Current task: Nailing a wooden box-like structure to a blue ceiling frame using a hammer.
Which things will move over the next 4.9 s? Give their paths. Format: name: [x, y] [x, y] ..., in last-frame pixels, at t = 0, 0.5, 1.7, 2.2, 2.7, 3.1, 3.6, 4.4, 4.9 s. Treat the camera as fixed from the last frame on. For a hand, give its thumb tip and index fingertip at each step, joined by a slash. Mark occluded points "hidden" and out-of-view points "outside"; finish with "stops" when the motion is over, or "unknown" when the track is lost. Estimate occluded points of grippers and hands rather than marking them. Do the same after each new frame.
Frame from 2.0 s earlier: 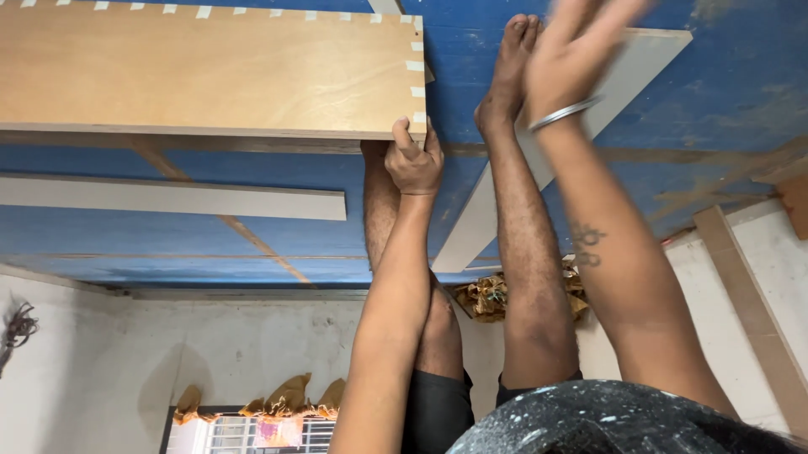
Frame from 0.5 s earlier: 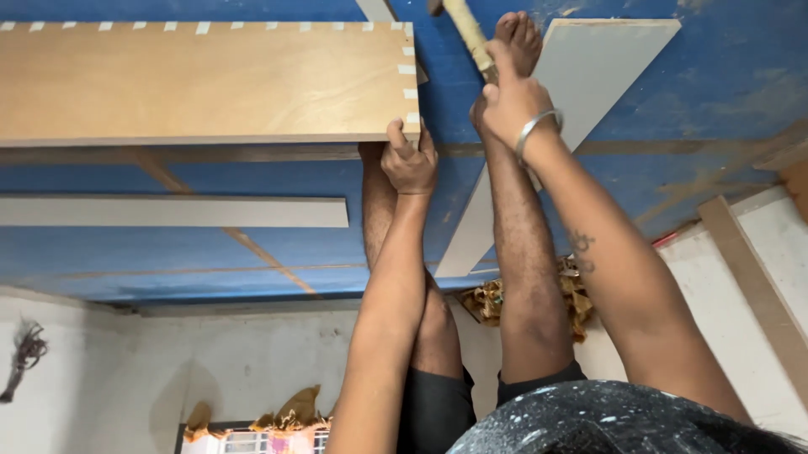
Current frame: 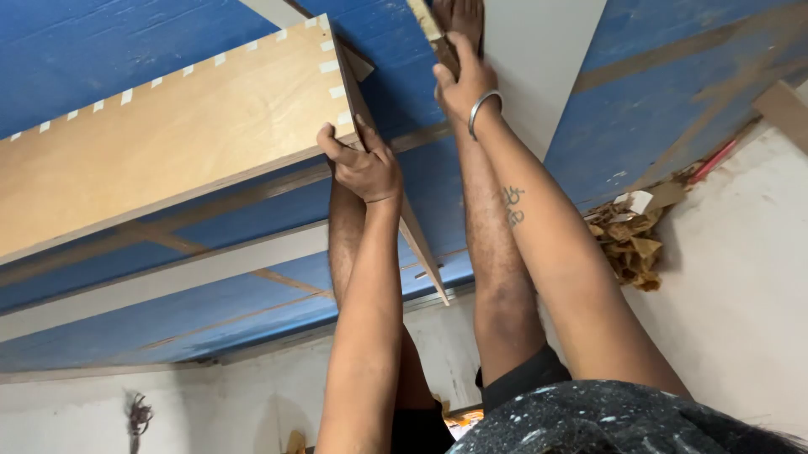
hammer with wooden handle: [433, 30] outside stops
left hand: [361, 121]/[323, 126] [367, 129]/[329, 131] [373, 141]/[334, 117] [372, 137]/[351, 116] [372, 139]/[360, 116] [365, 140]/[356, 113] [369, 148]/[339, 117] [363, 148]/[340, 118] [344, 148]/[313, 124]
right hand: [438, 69]/[452, 29] [367, 76]/[342, 26] [398, 128]/[373, 93] [419, 156]/[391, 114] [403, 160]/[397, 91] [414, 167]/[405, 123] [406, 160]/[413, 130] [398, 177]/[409, 135] outside/[442, 8]

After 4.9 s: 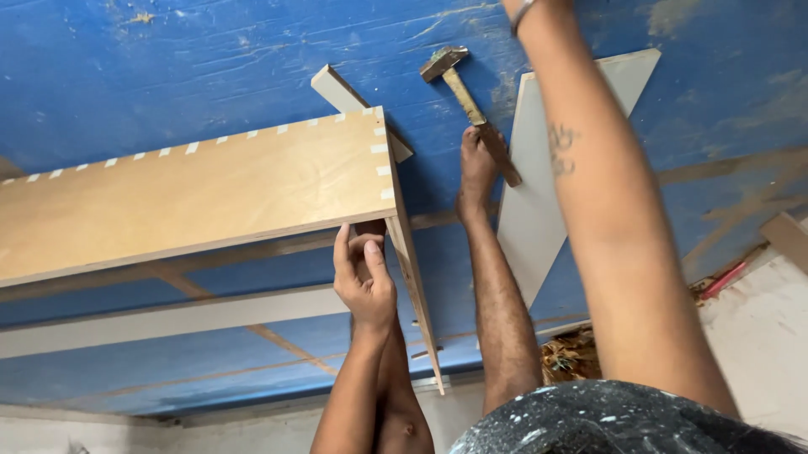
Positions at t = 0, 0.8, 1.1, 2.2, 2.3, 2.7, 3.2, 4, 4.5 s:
hammer with wooden handle: [473, 113] [473, 113] [473, 113] [452, 136] [451, 141] [424, 156] [412, 169] [410, 159] [410, 176]
small metal nail: hidden [444, 252] [431, 249] [379, 165] [380, 167] [380, 166] [380, 170] [380, 174] [377, 177]
left hand: [370, 245]/[347, 223] [431, 273]/[432, 251] [406, 279]/[421, 250] [365, 177]/[371, 173] [364, 177]/[370, 172] [364, 176]/[370, 174] [366, 180]/[370, 178] [361, 181]/[367, 179] [360, 185]/[366, 183]
right hand: [467, 122]/[465, 132] [447, 258]/[446, 253] [444, 249]/[444, 244] [470, 170]/[470, 127] [476, 179]/[473, 135] [463, 198]/[454, 161] [456, 204]/[442, 169] stops

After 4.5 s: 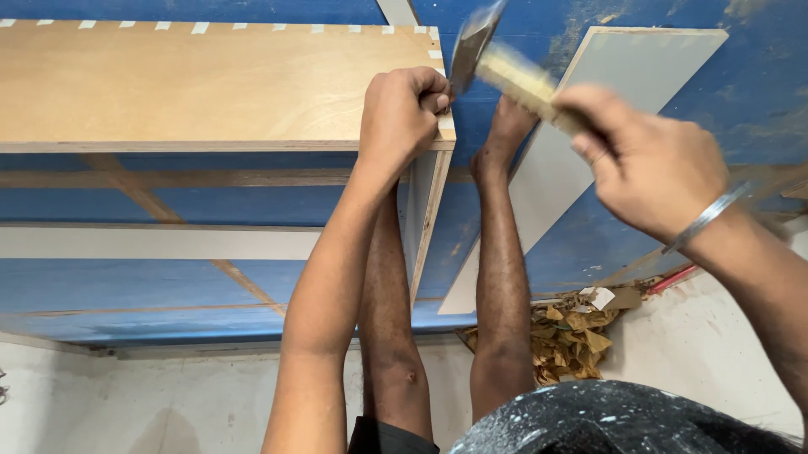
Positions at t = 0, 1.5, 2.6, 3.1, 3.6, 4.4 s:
hammer with wooden handle: [530, 86] [512, 144] [499, 148] [533, 125] [558, 75] [574, 42]
left hand: [440, 94]/[448, 93] [438, 184]/[408, 154] [431, 181]/[404, 154] [443, 154]/[408, 137] [438, 144]/[419, 135] [457, 129]/[411, 131]
right hand: [579, 127]/[575, 82] [503, 165]/[521, 119] [493, 164]/[513, 119] [556, 178]/[567, 137] [594, 139]/[602, 74] [590, 111]/[606, 47]

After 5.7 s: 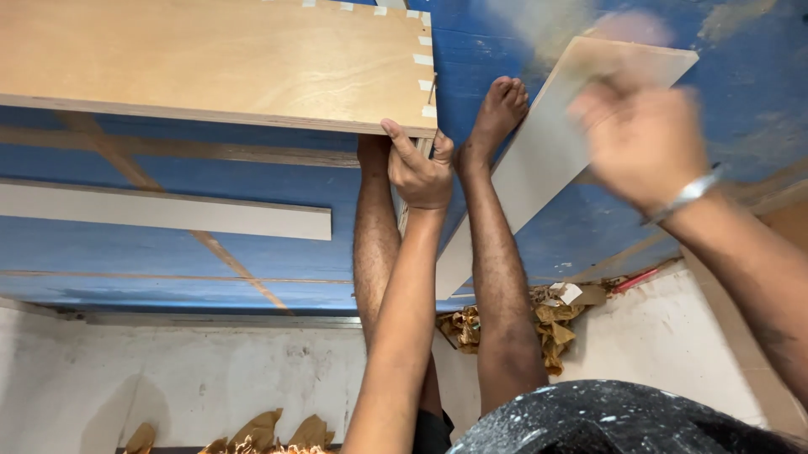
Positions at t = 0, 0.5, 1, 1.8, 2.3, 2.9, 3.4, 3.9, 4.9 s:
hammer with wooden handle: [574, 50] [518, 83] [597, 54] [552, 58] [703, 52] [503, 110] [562, 148] [536, 106] [654, 124]
left hand: [443, 131]/[384, 123] [435, 127]/[382, 122] [430, 135]/[375, 129] [419, 139]/[364, 135] [424, 144]/[368, 139] [430, 143]/[373, 137] [419, 151]/[379, 131] [410, 154]/[396, 135] [410, 154]/[393, 130]
right hand: [501, 81]/[508, 82] [498, 83]/[510, 79] [494, 83]/[502, 78] [485, 94]/[491, 92] [494, 89]/[505, 89] [492, 94]/[495, 94] [512, 175]/[509, 180] [527, 155]/[543, 165] [594, 103]/[599, 118]

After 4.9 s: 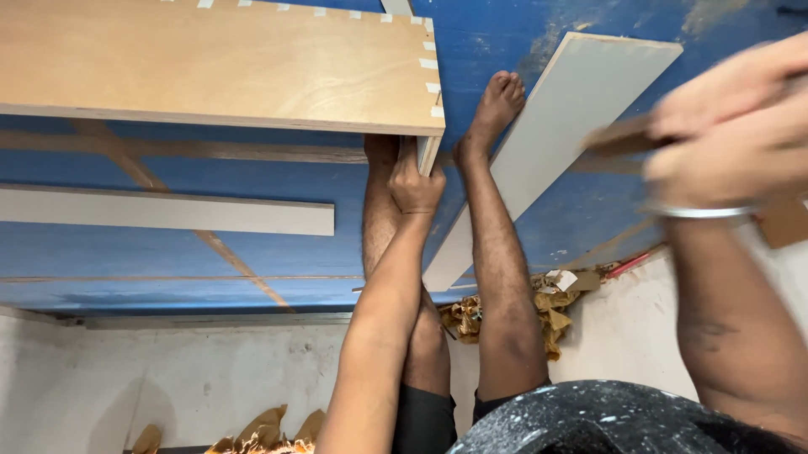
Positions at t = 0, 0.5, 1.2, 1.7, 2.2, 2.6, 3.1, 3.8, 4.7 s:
hammer with wooden handle: [650, 130] [611, 152] [660, 178] [666, 147] [589, 162] [654, 132] [646, 96] [523, 112] [487, 209]
left hand: [425, 156]/[409, 134] [424, 157]/[409, 133] [420, 160]/[406, 140] [422, 157]/[406, 135] [425, 157]/[409, 134] [425, 160]/[413, 139] [427, 160]/[413, 138] [429, 161]/[413, 137] [462, 162]/[438, 141]
right hand: [600, 114]/[603, 124] [556, 139]/[574, 156] [511, 101]/[508, 93] [499, 80]/[502, 76] [499, 78]/[509, 75] [501, 77]/[509, 77] [501, 81]/[513, 77] [532, 148]/[559, 163] [482, 218]/[468, 230]

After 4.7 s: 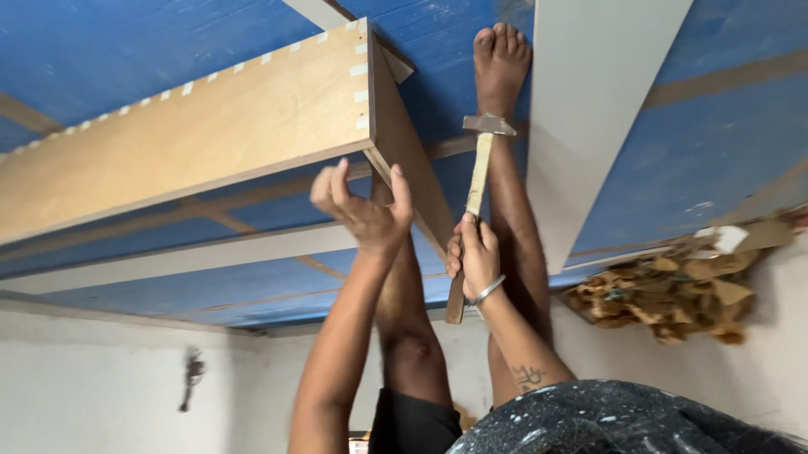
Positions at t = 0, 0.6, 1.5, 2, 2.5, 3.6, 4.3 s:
hammer with wooden handle: [475, 202] [485, 189] [494, 191] [491, 189] [464, 189] [515, 163] [476, 173]
left hand: [393, 166]/[344, 155] [389, 113]/[357, 78] [386, 89]/[349, 42] [404, 143]/[372, 104] [363, 154]/[387, 109] [357, 140]/[380, 100] [420, 153]/[401, 95]
right hand: [468, 214]/[458, 230] [480, 201]/[470, 217] [485, 202]/[483, 214] [482, 200]/[480, 211] [472, 209]/[471, 224] [511, 188]/[492, 205] [475, 184]/[471, 209]

